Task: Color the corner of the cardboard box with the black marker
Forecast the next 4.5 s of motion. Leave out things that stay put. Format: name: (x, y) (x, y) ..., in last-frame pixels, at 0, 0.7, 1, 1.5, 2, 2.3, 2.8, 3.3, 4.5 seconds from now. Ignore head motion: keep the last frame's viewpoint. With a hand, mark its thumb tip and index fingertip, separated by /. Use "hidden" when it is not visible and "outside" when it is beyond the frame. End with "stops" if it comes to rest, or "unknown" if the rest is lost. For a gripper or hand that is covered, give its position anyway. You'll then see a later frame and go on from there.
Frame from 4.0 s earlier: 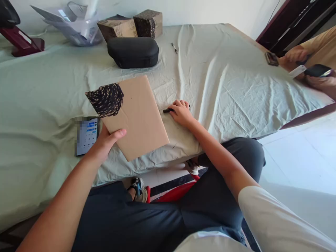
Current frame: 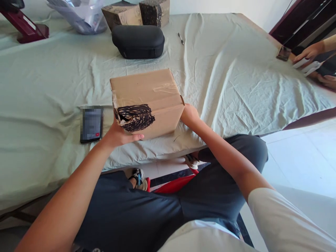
cardboard box with black-colored corner: (147, 104) (147, 104) (143, 104) (154, 109) (155, 110) (155, 111) (156, 112) (159, 113) (160, 115)
black marker: hidden (208, 80) (199, 88) (192, 97) (180, 106) (173, 111) (180, 111) (181, 111) (183, 118)
left hand: (144, 139)/(137, 119) (141, 122)/(129, 102) (135, 120)/(126, 100) (141, 120)/(137, 103) (144, 122)/(137, 102) (145, 123)/(136, 100) (145, 123)/(139, 103) (146, 123)/(141, 106) (148, 123)/(141, 107)
right hand: (175, 107)/(173, 108) (189, 78)/(193, 80) (186, 77)/(185, 90) (172, 90)/(173, 87) (150, 95)/(147, 92) (149, 99)/(146, 95) (155, 97)/(153, 98) (159, 104)/(156, 101) (163, 110)/(161, 107)

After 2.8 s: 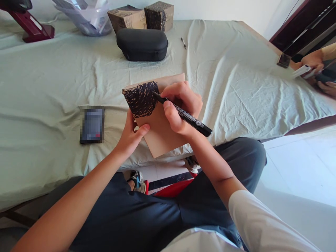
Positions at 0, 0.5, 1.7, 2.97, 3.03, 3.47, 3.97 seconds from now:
cardboard box with black-colored corner: (159, 114) (161, 115) (162, 117) (157, 110) (155, 109) (159, 106) (159, 107)
black marker: (183, 114) (185, 114) (186, 121) hidden hidden (187, 98) (187, 99)
left hand: (147, 125)/(141, 105) (148, 125)/(143, 108) (150, 125)/(144, 109) (145, 124)/(138, 103) (146, 124)/(138, 103) (98, 106)/(81, 103) (109, 113)/(88, 113)
right hand: (159, 99)/(157, 100) (163, 107)/(159, 103) (167, 113)/(165, 110) unknown

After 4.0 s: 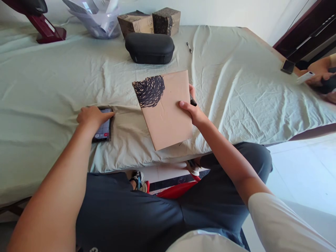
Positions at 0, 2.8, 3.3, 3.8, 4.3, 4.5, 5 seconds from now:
cardboard box with black-colored corner: (165, 109) (165, 107) (166, 107) (173, 111) (170, 117) stops
black marker: (193, 102) (193, 101) (195, 100) (201, 105) (201, 110) (200, 106) (191, 121)
left hand: (115, 113)/(95, 113) (96, 124)/(95, 127) (105, 118)/(96, 123) (116, 123)/(97, 115) (143, 124)/(135, 97) (156, 132)/(144, 102) (160, 133)/(142, 104)
right hand: (181, 101)/(181, 82) (181, 100)/(181, 81) (182, 104)/(182, 84) (187, 107)/(189, 91) (190, 109)/(189, 93) (188, 106)/(188, 93) (176, 116)/(170, 110)

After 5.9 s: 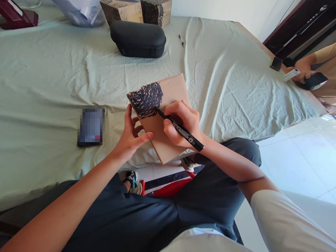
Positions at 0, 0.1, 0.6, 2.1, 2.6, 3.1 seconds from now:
cardboard box with black-colored corner: (162, 116) (162, 116) (162, 117) hidden (136, 100) (142, 101)
black marker: (181, 130) (181, 130) (177, 137) (180, 110) (178, 109) (183, 114)
right hand: (161, 123)/(161, 118) (161, 123)/(161, 118) (158, 132)/(159, 128) (182, 113)/(178, 110) (175, 109)/(174, 107) (166, 135)/(164, 103)

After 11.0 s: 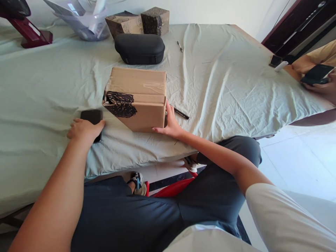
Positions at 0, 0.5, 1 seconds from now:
cardboard box with black-colored corner: (136, 99) (136, 100) (131, 104)
right hand: (150, 132)/(162, 97) (152, 132)/(163, 97) (165, 116)/(160, 104)

